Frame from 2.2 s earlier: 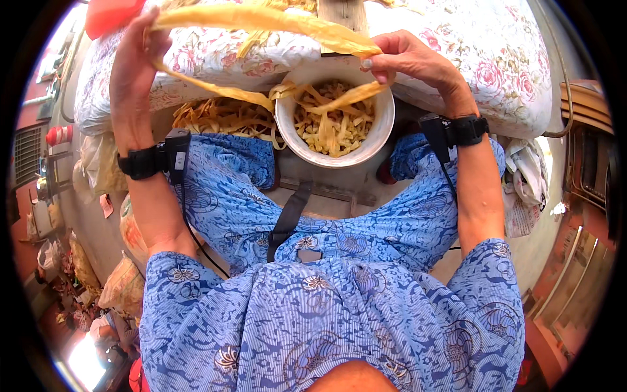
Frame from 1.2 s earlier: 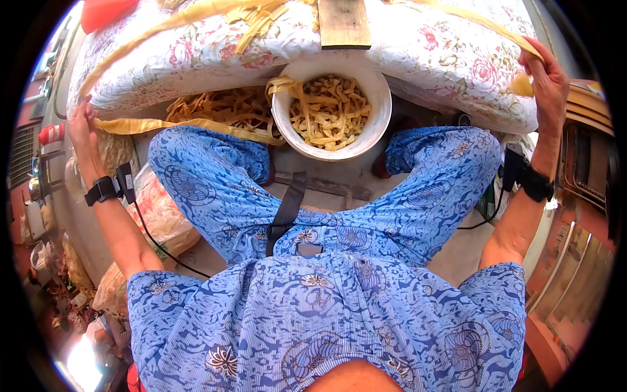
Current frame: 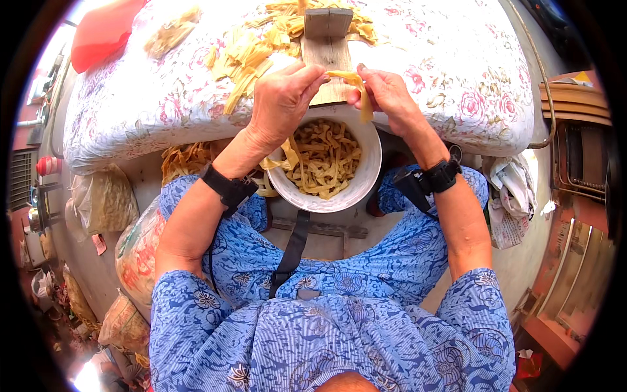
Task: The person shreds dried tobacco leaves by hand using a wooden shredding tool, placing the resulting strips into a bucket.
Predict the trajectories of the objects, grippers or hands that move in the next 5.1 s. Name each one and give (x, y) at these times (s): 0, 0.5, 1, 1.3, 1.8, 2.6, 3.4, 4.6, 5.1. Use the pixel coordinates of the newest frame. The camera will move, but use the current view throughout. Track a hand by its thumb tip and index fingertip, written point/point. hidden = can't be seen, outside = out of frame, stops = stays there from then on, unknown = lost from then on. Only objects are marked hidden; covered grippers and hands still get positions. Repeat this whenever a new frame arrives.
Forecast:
long yellow leaf strip: (343, 76) (334, 82) (333, 87) (333, 77) (342, 71) (329, 31) (334, 82) (335, 86) (296, 121)
left hand: (324, 80)/(319, 77) (321, 76)/(326, 86) (329, 81)/(334, 87) (325, 65)/(331, 78) (325, 76)/(335, 92) (315, 31)/(316, 42) (328, 92)/(324, 81) (328, 68)/(334, 70) (330, 77)/(342, 81)
right hand: (362, 69)/(351, 83) (328, 94)/(309, 100) (330, 84)/(331, 66) (334, 76)/(336, 75) (364, 57)/(357, 53) (348, 27)/(351, 33) (350, 66)/(352, 83) (337, 74)/(350, 66) (339, 75)/(332, 64)

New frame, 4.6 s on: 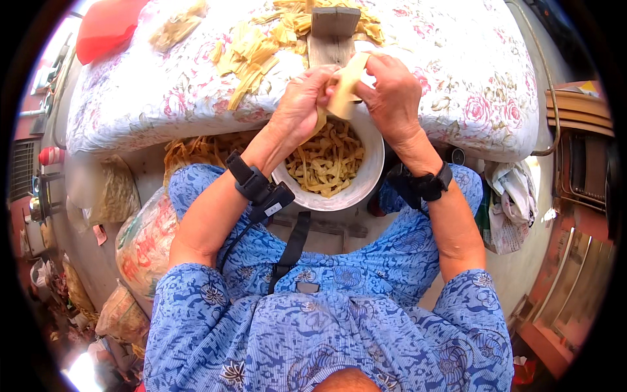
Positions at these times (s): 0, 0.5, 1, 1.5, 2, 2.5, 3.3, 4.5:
long yellow leaf strip: (343, 88) (304, 121) (349, 79) (321, 121) (342, 113) (339, 96) (335, 94) (315, 45)
left hand: (336, 71)/(343, 73) (338, 80)/(349, 83) (326, 81)/(327, 76) (321, 90)/(319, 102) (357, 114)/(362, 126) (337, 81)/(336, 84) (334, 90)/(336, 88) (317, 47)/(317, 53)
right hand: (345, 77)/(358, 70) (346, 78)/(340, 67) (388, 55)/(374, 62) (334, 130)/(327, 134) (339, 113)/(333, 98) (339, 93)/(338, 96) (345, 96)/(339, 93) (351, 48)/(355, 53)

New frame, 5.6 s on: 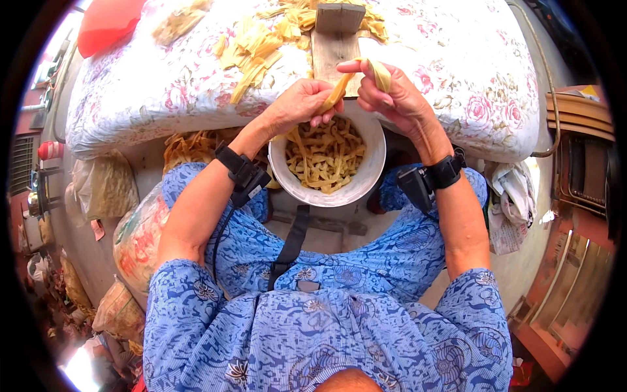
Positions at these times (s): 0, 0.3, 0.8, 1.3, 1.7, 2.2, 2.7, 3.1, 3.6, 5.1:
long yellow leaf strip: (339, 89) (347, 92) (342, 88) (353, 77) (360, 74) (334, 37) (344, 105) (343, 104) (332, 91) (341, 82)
left hand: (339, 87)/(343, 108) (357, 97)/(368, 108) (340, 76)/(345, 89) (347, 77)/(357, 94) (336, 83)/(339, 97) (319, 39)/(319, 45) (348, 93)/(348, 93) (337, 105)/(335, 104) (332, 93)/(338, 103) (323, 89)/(331, 101)
right hand: (357, 75)/(336, 77) (344, 91)/(335, 82) (347, 88)/(346, 91) (374, 63)/(371, 66) (345, 77)/(342, 76) (354, 32)/(357, 34) (345, 68)/(351, 78) (339, 95)/(337, 108) (326, 88)/(314, 87) (342, 81)/(336, 74)

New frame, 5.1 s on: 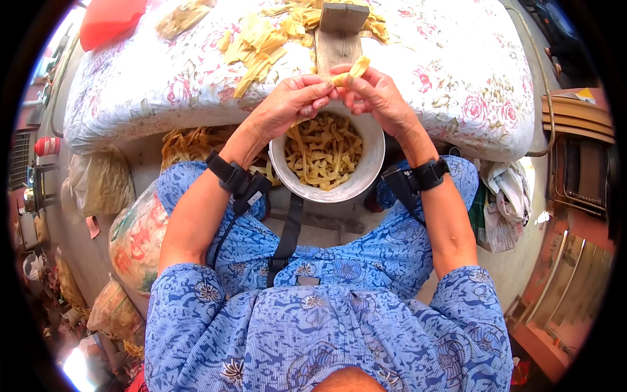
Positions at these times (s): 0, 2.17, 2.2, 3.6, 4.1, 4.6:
long yellow leaf strip: (345, 77) (340, 97) (340, 97) (356, 77) (338, 34) (364, 85)
left hand: (327, 84)/(335, 96) (350, 97)/(358, 109) (351, 97)/(359, 108) (335, 80)/(337, 96) (323, 33)/(323, 42) (351, 82)/(352, 78)
right hand: (346, 77)/(339, 70) (339, 92)/(341, 95) (340, 93)/(342, 94) (341, 81)/(338, 79) (361, 30)/(364, 38) (365, 65)/(365, 76)

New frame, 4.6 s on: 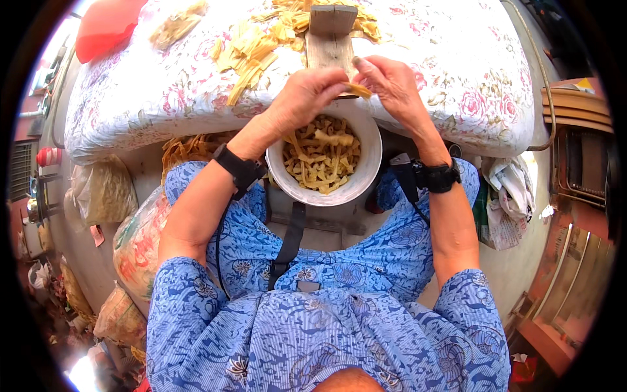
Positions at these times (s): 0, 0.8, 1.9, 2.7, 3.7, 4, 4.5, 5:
long yellow leaf strip: (355, 89) (334, 94) (336, 89) (343, 78) (332, 62) (346, 97) (345, 85) (339, 80)
left hand: (342, 86)/(342, 82) (350, 101)/(352, 112) (335, 89)/(330, 93) (316, 91)/(318, 109) (322, 67)/(322, 71) (342, 106)/(339, 92) (342, 91)/(344, 108) (330, 74)/(343, 83)
right hand: (354, 69)/(356, 79) (343, 91)/(331, 87) (340, 98)/(338, 91) (336, 81)/(328, 80) (356, 59)/(363, 65) (349, 77)/(352, 86) (351, 79)/(334, 81) (345, 75)/(345, 70)

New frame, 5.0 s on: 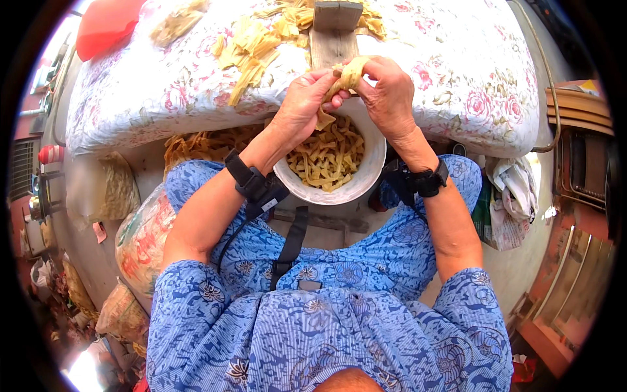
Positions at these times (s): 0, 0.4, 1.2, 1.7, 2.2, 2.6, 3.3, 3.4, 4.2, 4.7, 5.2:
long yellow leaf strip: (345, 76) (343, 74) (339, 67) (294, 88) (337, 85) (337, 100) (338, 75) (334, 74) (334, 72) (339, 72) (338, 55)
left hand: (335, 70)/(349, 79) (342, 80)/(343, 92) (321, 70)/(320, 87) (317, 42)/(319, 50) (325, 87)/(330, 95) (324, 99)/(327, 89) (328, 70)/(337, 79) (325, 66)/(335, 75) (331, 75)/(327, 90) (327, 77)/(334, 94) (328, 57)/(326, 74)
right hand: (351, 72)/(351, 66) (346, 82)/(346, 82) (358, 54)/(360, 59) (354, 40)/(363, 51) (369, 73)/(363, 69) (340, 104)/(331, 117) (344, 82)/(347, 73) (338, 79)/(341, 75) (331, 86)/(331, 92) (359, 57)/(357, 61) (356, 45)/(359, 51)

